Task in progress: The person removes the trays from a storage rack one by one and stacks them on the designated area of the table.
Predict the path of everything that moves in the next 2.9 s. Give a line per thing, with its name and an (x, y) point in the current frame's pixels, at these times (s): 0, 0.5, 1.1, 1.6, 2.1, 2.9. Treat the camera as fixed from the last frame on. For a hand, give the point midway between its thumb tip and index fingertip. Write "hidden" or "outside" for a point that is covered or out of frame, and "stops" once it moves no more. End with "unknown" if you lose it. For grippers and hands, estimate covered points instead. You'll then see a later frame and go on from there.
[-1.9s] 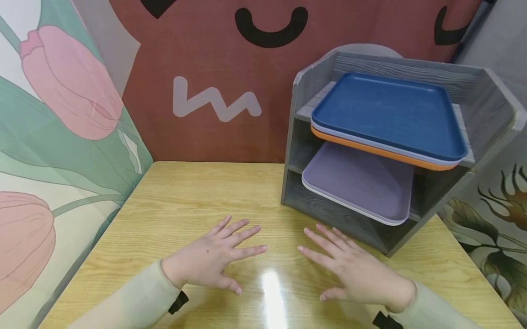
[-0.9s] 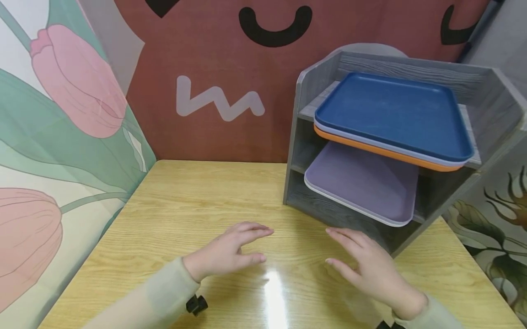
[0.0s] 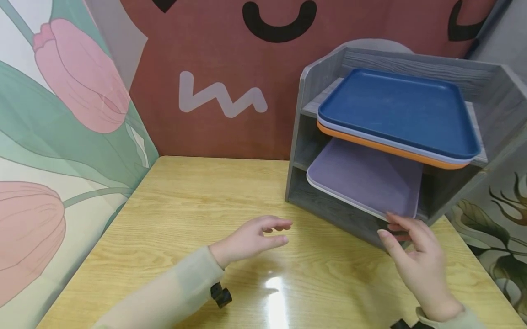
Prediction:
left hand: (293, 230) (303, 213) (305, 214) (308, 206) (312, 176) (326, 101)
right hand: (388, 224) (444, 214) (445, 199) (441, 202) stops

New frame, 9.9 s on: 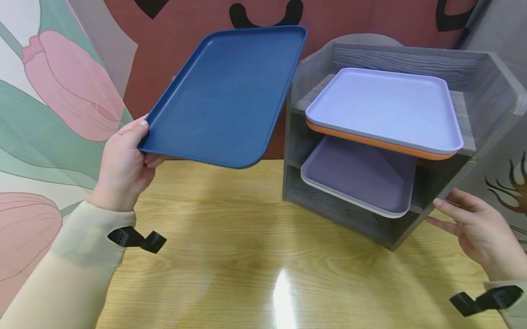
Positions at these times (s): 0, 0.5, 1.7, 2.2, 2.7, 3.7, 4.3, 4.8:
dark blue tray: hidden (206, 109) (217, 166) (222, 182) (226, 197) (230, 203) stops

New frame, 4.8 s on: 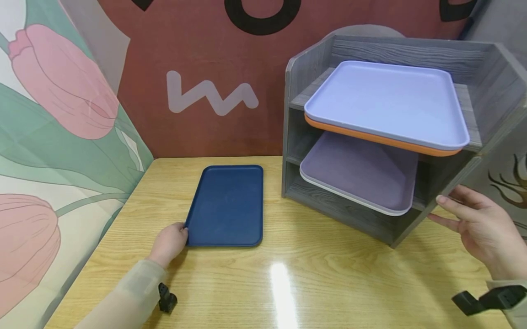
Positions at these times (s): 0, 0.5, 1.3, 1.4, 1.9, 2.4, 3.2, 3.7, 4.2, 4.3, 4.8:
left hand: (186, 228) (186, 227) (201, 202) (206, 197) (237, 177) (256, 156) (277, 134) (292, 122) (306, 106) (307, 106) (314, 111)

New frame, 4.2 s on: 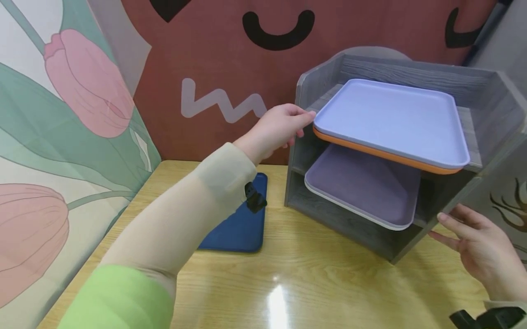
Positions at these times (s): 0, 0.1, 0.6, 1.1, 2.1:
light lavender tray: (395, 121) (395, 121) (395, 121) (394, 120) (382, 117)

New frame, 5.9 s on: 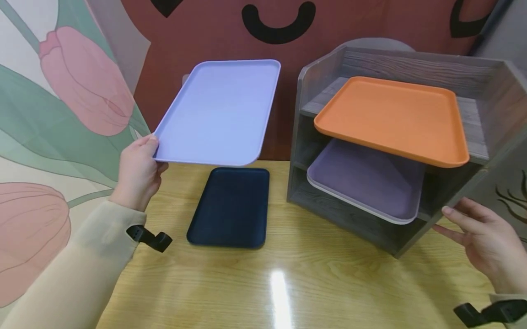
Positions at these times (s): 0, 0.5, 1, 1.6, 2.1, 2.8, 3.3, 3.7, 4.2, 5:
light lavender tray: hidden (218, 142) (221, 164) (225, 182) (228, 190) (232, 198) (233, 200) stops

